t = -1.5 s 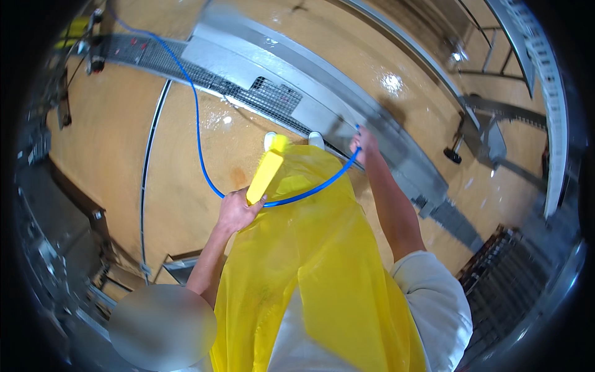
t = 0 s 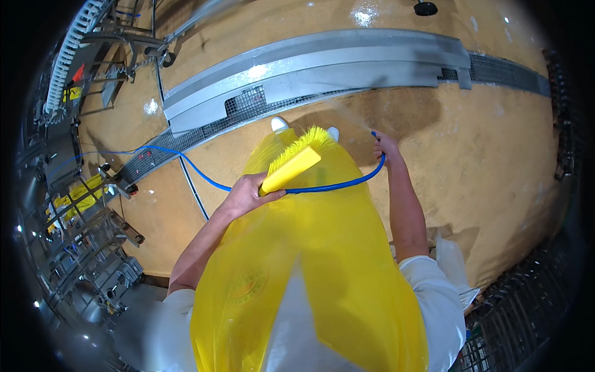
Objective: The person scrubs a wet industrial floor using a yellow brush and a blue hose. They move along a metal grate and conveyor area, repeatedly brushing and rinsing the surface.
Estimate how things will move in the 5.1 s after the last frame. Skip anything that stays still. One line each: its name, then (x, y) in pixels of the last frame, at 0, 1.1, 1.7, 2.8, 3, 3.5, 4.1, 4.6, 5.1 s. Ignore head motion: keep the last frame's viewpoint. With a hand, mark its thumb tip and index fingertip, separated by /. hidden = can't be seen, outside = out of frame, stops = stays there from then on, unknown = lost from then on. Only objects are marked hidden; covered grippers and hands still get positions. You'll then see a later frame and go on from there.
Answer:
yellow scrub brush: (291, 168) (304, 140) (372, 33) outside outside outside outside outside outside
blue water hose: (230, 190) (233, 171) (220, 102) (290, 68) (291, 79) (300, 119) (301, 129) (295, 131) (291, 121)
left hand: (282, 195)/(276, 184) (290, 173)/(287, 162) (369, 61)/(364, 61) (359, 54)/(356, 53) (358, 65)/(355, 65) (372, 107)/(369, 106) (371, 114)/(369, 112) (371, 119)/(368, 118) (371, 122)/(367, 121)
right hand: (375, 132)/(372, 133) (441, 128)/(438, 123) (405, 32)/(392, 29) outside/(434, 1) outside outside outside outside/(431, 4) outside

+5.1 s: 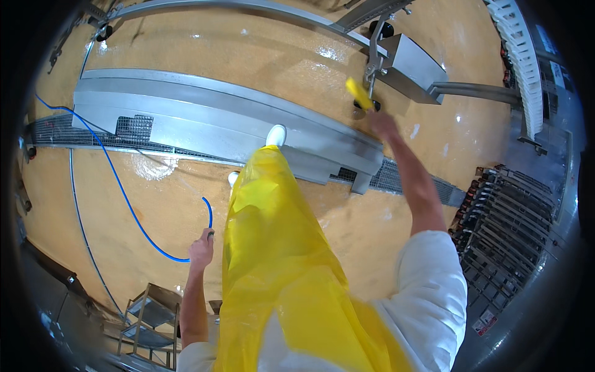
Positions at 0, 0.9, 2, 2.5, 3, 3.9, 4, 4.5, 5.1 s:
yellow scrub brush: (360, 96) (365, 88) (342, 77) (338, 100) (386, 88) (350, 79) (345, 87) (343, 72) (330, 99)
blue water hose: (137, 220) (117, 225) (117, 213) (121, 219) (132, 211) (141, 197) (140, 192) (139, 187) (136, 194)
left hand: (209, 240)/(208, 236) (183, 237)/(182, 233) (180, 243)/(179, 237) (178, 245)/(177, 239) (194, 236)/(192, 231) (207, 234)/(200, 231) (206, 235)/(199, 232) (198, 231)/(195, 226) unknown
right hand: (358, 107)/(364, 119) (332, 89)/(310, 83) (323, 93)/(303, 92) (336, 124)/(322, 126) (364, 99)/(348, 102) (364, 94)/(364, 100) (360, 107)/(357, 115) (337, 102)/(332, 107) (346, 104)/(340, 117)

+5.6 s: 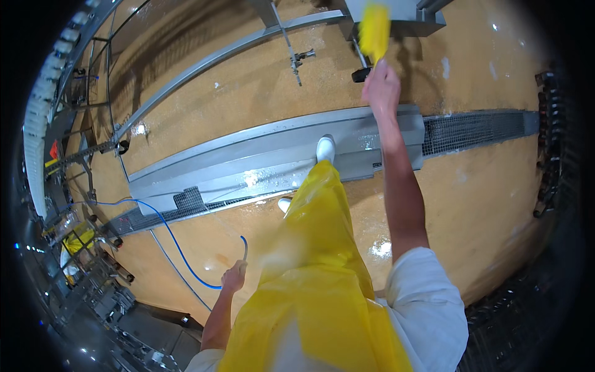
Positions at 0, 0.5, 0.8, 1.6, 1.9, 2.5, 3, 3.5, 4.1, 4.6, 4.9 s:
yellow scrub brush: (375, 35) (296, 146) (293, 85) (297, 59) (310, 95) (256, 97) (302, 165) (342, 171) (352, 177) (344, 91) (351, 27)
blue water hose: (183, 258) (203, 268) (205, 271) (211, 273) (211, 267) (217, 272) (212, 256) (193, 230) (196, 233) (220, 221) (229, 218)
left hand: (245, 266)/(245, 263) (259, 263)/(259, 259) (260, 265)/(259, 260) (267, 271)/(266, 264) (273, 268)/(274, 261) (276, 267)/(277, 261) (272, 258)/(275, 251) (276, 236)/(283, 227) (283, 242)/(292, 233) (279, 203)/(281, 197) (281, 198)/(282, 194)
right hand: (368, 68)/(363, 78) (313, 147)/(326, 145) (306, 81)/(320, 76) (308, 63)/(330, 57) (312, 87)/(332, 76) (289, 105)/(304, 94) (320, 175)/(328, 191) (357, 191)/(354, 206) (366, 191)/(362, 203) (361, 110)/(370, 114) (368, 45)/(371, 40)

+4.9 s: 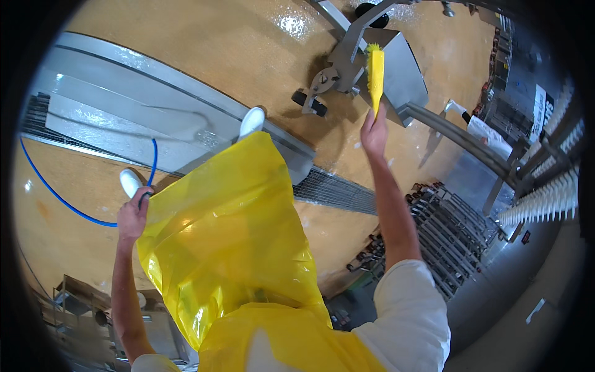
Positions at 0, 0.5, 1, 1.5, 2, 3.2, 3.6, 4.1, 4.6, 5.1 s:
yellow scrub brush: (376, 79) (396, 23) (380, 22) (355, 56) (337, 60) (325, 78) (320, 51) (330, 91) (271, 149) (274, 181)
blue water hose: (70, 206) (118, 179) (124, 158) (129, 172) (122, 180) (97, 251) (97, 254) (95, 248) (74, 225) (46, 258)
left hand: (145, 198)/(148, 192) (187, 172)/(190, 167) (188, 162)/(191, 156) (186, 171)/(187, 166) (179, 177)/(181, 171) (133, 236)/(133, 234) (134, 235)/(135, 233) (140, 238)/(140, 235) (138, 222)/(138, 214) (117, 258)/(118, 248)
right hand: (368, 108)/(373, 104) (390, 50)/(396, 50) (383, 49)/(389, 54) (353, 63)/(351, 57) (339, 74)/(337, 70) (334, 78)/(336, 66) (332, 83)/(329, 71) (342, 102)/(339, 101) (292, 174)/(294, 166) (293, 191)/(303, 190)

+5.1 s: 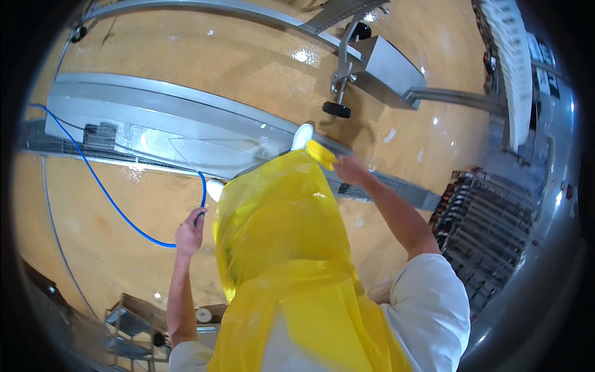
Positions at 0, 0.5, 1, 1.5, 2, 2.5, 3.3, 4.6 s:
yellow scrub brush: (322, 155) (345, 86) (302, 153) (319, 121) (285, 182) (275, 210) (354, 268) (358, 283)
blue water hose: (125, 217) (116, 229) (126, 218) (130, 210) (138, 197) (162, 232) (223, 321) (204, 346)
left hand: (200, 219)/(202, 213) (192, 236)/(193, 230) (201, 239)/(200, 234) (204, 241)/(203, 236) (216, 221)/(214, 218) (284, 235)/(271, 229) (339, 292)/(348, 270) (346, 304)/(345, 283)
right hand: (336, 159)/(343, 159) (346, 104)/(337, 115) (301, 163)/(294, 167) (329, 116)/(328, 122) (293, 182)/(292, 192) (268, 253)/(267, 243) (381, 224)/(372, 223) (378, 243)/(368, 242)

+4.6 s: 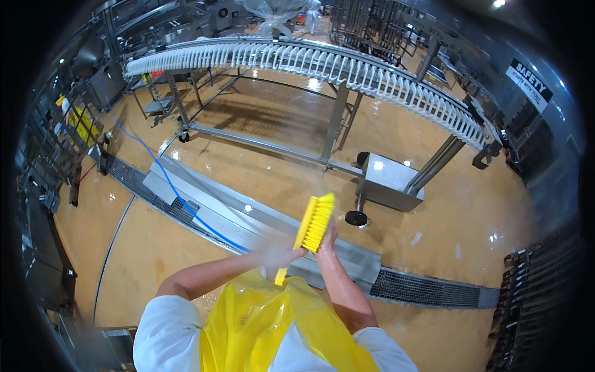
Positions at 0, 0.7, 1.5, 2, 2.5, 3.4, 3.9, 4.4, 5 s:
yellow scrub brush: (311, 229) (254, 242) (233, 239) (258, 253) (225, 241) (161, 180) (169, 155) (146, 161) (145, 152)
blue water hose: (200, 220) (215, 241) (210, 247) (205, 244) (181, 249) (138, 211) (136, 182) (120, 183) (118, 169)
left hand: (306, 253)/(308, 241) (248, 259)/(239, 259) (228, 259)/(221, 261) (248, 271)/(239, 268) (223, 263)/(221, 264) (157, 192)/(160, 190) (160, 166)/(162, 166) (148, 166)/(147, 173) (137, 152)/(140, 158)
right hand: (329, 211)/(320, 208) (370, 269)/(370, 263) (352, 248)/(350, 240) (332, 286)/(332, 289) (276, 203)/(273, 199) (182, 157)/(183, 158) (174, 147)/(171, 152) (144, 156)/(143, 167) (143, 151)/(146, 155)

